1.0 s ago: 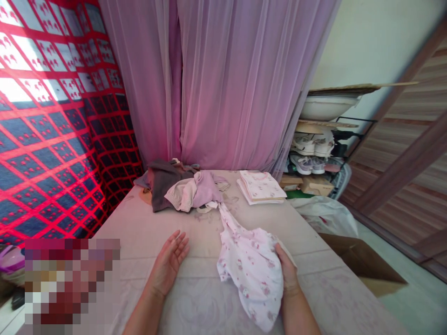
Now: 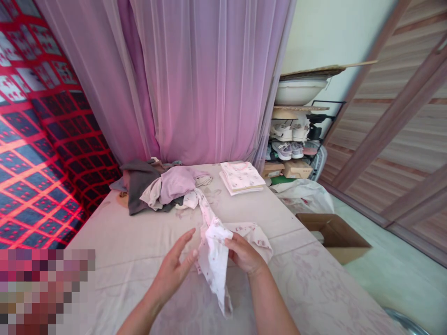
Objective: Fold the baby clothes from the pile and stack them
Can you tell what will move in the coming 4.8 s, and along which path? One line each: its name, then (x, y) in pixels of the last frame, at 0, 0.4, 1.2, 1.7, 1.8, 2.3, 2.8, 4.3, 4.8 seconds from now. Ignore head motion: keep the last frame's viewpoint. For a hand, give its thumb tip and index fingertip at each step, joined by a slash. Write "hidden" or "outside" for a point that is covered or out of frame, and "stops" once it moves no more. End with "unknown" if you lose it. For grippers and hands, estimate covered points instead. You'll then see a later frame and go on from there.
white patterned baby pants: (218, 249) (180, 260) (186, 262) (186, 235) (188, 239) (187, 244) (191, 255) (189, 250) (193, 250)
left hand: (198, 253)/(195, 231) (142, 265)/(143, 254) (105, 318)/(123, 302) (145, 218)/(144, 217) (143, 227)/(139, 224) (133, 265)/(133, 250) (122, 270)/(126, 261) (129, 229)/(134, 223) (135, 325)/(145, 307)
right hand: (223, 241)/(213, 240) (198, 240)/(195, 232) (260, 202)/(255, 197) (220, 192)/(220, 185) (221, 204)/(221, 197) (259, 243)/(250, 239) (261, 225)/(255, 218) (259, 197)/(256, 192) unknown

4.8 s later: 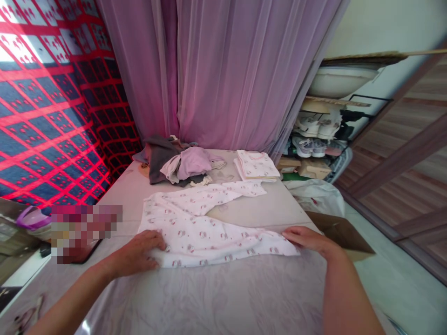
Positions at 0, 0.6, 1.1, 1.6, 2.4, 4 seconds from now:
white patterned baby pants: (203, 221) (206, 214) (208, 214) (200, 203) (204, 199) (221, 216)
left hand: (156, 265)/(163, 255) (158, 231)/(157, 231) (149, 230)/(150, 227) (158, 198)/(156, 198) (156, 206)/(155, 211) (148, 206)/(146, 205)

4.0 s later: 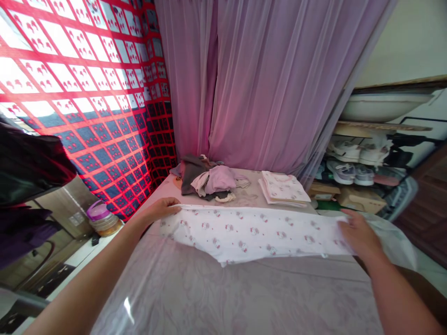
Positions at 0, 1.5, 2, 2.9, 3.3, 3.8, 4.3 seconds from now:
white patterned baby pants: (244, 233) (234, 234) (237, 235) (233, 236) (232, 235) (233, 232) (234, 233)
left hand: (183, 210)/(180, 210) (224, 256)/(221, 260) (213, 259)/(218, 257) (217, 260)/(223, 259) (218, 264)/(225, 263) (178, 223)/(171, 227) (177, 219)/(174, 212)
right hand: (339, 222)/(339, 212) (313, 235)/(317, 229) (312, 226)/(318, 221) (235, 222)/(233, 217) (234, 217)/(234, 213) (215, 268)/(216, 259) (214, 261)/(215, 266)

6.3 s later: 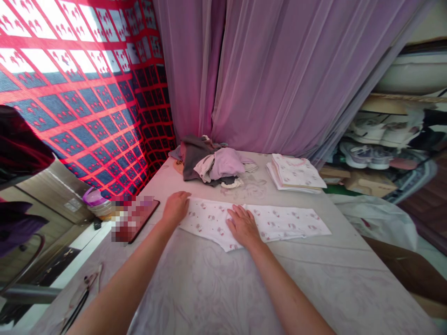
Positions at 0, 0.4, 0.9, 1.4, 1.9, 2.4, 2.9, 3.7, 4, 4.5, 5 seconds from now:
left hand: (187, 201)/(191, 196) (185, 202)/(185, 199) (182, 197)/(180, 198) (229, 230)/(228, 216) (240, 241)/(239, 240) (238, 239)/(237, 242) (238, 241)/(236, 243) (247, 227)/(242, 211) (252, 228)/(246, 211) stops
right hand: (228, 221)/(227, 212) (228, 220)/(227, 211) (228, 219)/(226, 210) (270, 213)/(263, 206) (325, 226)/(323, 226) (328, 228)/(327, 227) (332, 228)/(328, 227) (326, 227)/(328, 222) (323, 218)/(322, 209) (310, 213)/(305, 205) (315, 212)/(314, 216)

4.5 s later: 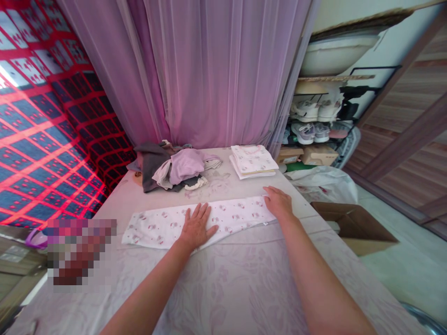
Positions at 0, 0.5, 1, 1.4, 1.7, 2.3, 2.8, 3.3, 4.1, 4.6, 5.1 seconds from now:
left hand: (216, 226)/(211, 208) (216, 226)/(210, 207) (217, 226)/(211, 208) (217, 226)/(211, 208) (215, 225)/(210, 208) (197, 235)/(199, 223) (183, 246)/(183, 231) (183, 245)/(182, 229) (180, 242)/(176, 227) stops
right hand: (267, 196)/(263, 189) (270, 194)/(271, 197) (272, 192)/(274, 186) (244, 211)/(243, 201) (256, 210)/(256, 201) (226, 223)/(226, 209) (205, 238)/(206, 220) unknown

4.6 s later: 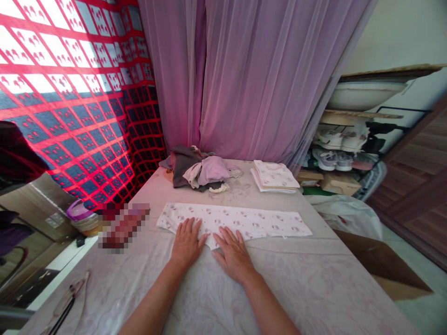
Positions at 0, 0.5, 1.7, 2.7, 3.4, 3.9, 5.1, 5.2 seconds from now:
left hand: (205, 235)/(200, 222) (205, 235)/(201, 222) (204, 234)/(200, 221) (203, 231)/(199, 221) (183, 208)/(183, 207) (187, 203)/(186, 203) (206, 223)/(207, 216) (208, 227)/(209, 216)

